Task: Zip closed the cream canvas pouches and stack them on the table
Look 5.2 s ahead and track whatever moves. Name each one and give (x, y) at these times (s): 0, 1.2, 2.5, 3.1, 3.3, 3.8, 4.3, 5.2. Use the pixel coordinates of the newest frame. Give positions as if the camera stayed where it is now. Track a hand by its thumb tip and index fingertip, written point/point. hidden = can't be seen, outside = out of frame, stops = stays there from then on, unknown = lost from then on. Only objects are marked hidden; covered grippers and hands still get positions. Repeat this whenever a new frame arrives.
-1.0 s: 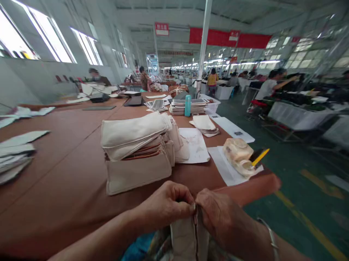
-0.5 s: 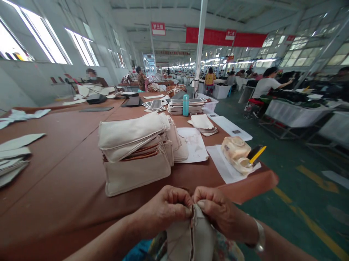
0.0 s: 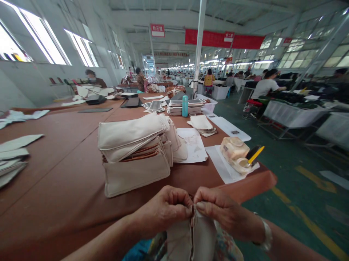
cream canvas pouch: (191, 236) (193, 238) (196, 244) (197, 239) (197, 241) (197, 243) (195, 246) (191, 253)
left hand: (193, 218)/(192, 218) (189, 216)/(190, 219) (198, 221)/(190, 219) (184, 209)/(185, 212) (183, 213)/(182, 219) (182, 205)/(184, 208) (188, 219)/(188, 226) (197, 217)/(177, 228)
right hand: (196, 205)/(201, 215) (196, 212)/(197, 213) (201, 213)/(199, 219) (192, 209)/(195, 221) (190, 210)/(194, 224) (196, 215)/(200, 230) (196, 217)/(209, 230) (195, 229)/(198, 237)

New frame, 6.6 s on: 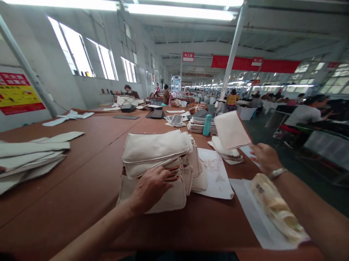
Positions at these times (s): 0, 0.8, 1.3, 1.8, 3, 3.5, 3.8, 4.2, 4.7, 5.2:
cream canvas pouch: (232, 130) (228, 145) stops
cream canvas pouch: (153, 196) (162, 213) hidden hidden hidden outside outside outside outside outside
cream canvas pouch: hidden hidden (157, 211) (156, 232) (151, 234) stops
left hand: (170, 181)/(169, 178) (168, 212)/(166, 217) unknown
right hand: (247, 142)/(247, 142) (173, 179)/(165, 173) (168, 183)/(166, 175) (156, 194)/(157, 185) outside outside outside outside outside outside

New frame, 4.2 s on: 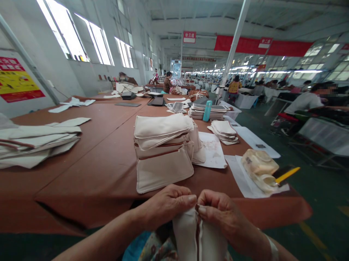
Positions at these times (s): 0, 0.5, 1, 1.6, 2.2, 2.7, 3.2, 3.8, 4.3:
cream canvas pouch: (198, 236) (200, 242) (203, 254) (213, 259) (224, 233) (214, 227) (205, 222) (193, 248) (198, 238)
left hand: (200, 205)/(191, 215) (196, 217)/(195, 221) (209, 221)/(202, 229) (213, 229)/(205, 236) (223, 235)/(214, 242) unknown
right hand: (197, 208)/(203, 214) (199, 213)/(202, 215) (214, 232)/(211, 241) (215, 228)/(222, 240) (227, 223)/(227, 229) (240, 222)/(224, 210) (237, 236)/(219, 215) (203, 224)/(205, 222) (200, 209)/(205, 217)

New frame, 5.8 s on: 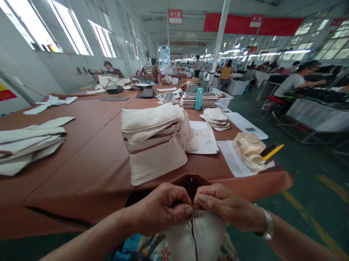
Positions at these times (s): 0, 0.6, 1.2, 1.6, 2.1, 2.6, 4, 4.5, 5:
cream canvas pouch: (195, 233) (198, 232) (198, 233) (195, 233) (195, 235) (196, 235) (215, 114) stops
left hand: (193, 212)/(187, 217) (192, 235)/(184, 206) (180, 210)/(181, 214) (176, 198)/(178, 203) (183, 205)/(185, 210) (179, 209)/(182, 212) (137, 151)/(136, 145) (167, 146)/(165, 147) (163, 159)/(165, 161)
right hand: (199, 198)/(204, 215) (197, 213)/(192, 217) (193, 209)/(186, 213) (193, 205)/(192, 215) (194, 202)/(198, 217) (193, 206)/(193, 216) (242, 103)/(237, 105) (192, 139)/(191, 138) (149, 151)/(146, 152)

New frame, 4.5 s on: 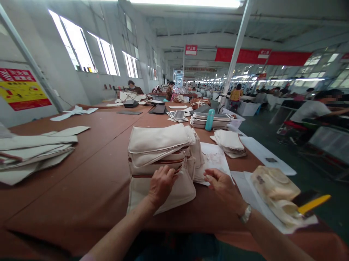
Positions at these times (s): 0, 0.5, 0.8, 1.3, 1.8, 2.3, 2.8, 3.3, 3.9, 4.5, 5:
cream canvas pouch: (162, 192) (157, 201) (165, 259) outside outside outside outside outside outside outside outside
left hand: (176, 176)/(173, 176) (170, 195)/(172, 198) (157, 256)/outside outside outside outside outside outside outside outside outside
right hand: (207, 174)/(206, 171) (156, 187)/(152, 187) (162, 171)/(161, 168) (198, 259)/outside outside outside outside outside outside outside outside

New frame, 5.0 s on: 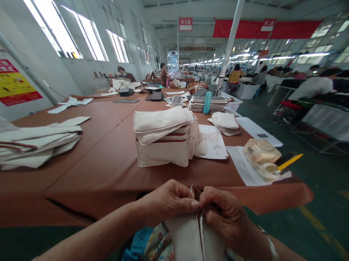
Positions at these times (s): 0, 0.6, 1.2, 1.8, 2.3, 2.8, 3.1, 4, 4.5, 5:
cream canvas pouch: (197, 236) (199, 237) (200, 244) (201, 245) (186, 253) (175, 254) (186, 241) (194, 229) (194, 233) (196, 232)
left hand: (204, 205)/(191, 215) (201, 213)/(193, 220) (203, 225)/(195, 217) (201, 225)/(178, 222) (195, 230)/(185, 222) (194, 245)/(171, 224) (174, 235)/(177, 213) (194, 209)/(191, 210) (182, 209)/(184, 213) (185, 202)/(189, 203)
right hand: (206, 213)/(207, 217) (205, 207)/(209, 224) (203, 215)/(211, 224) (206, 213)/(213, 220) (207, 236)/(216, 223) (191, 234)/(184, 201) (188, 223)/(199, 221) (197, 197)/(200, 208) (190, 203)/(196, 211) (193, 201)/(197, 211)

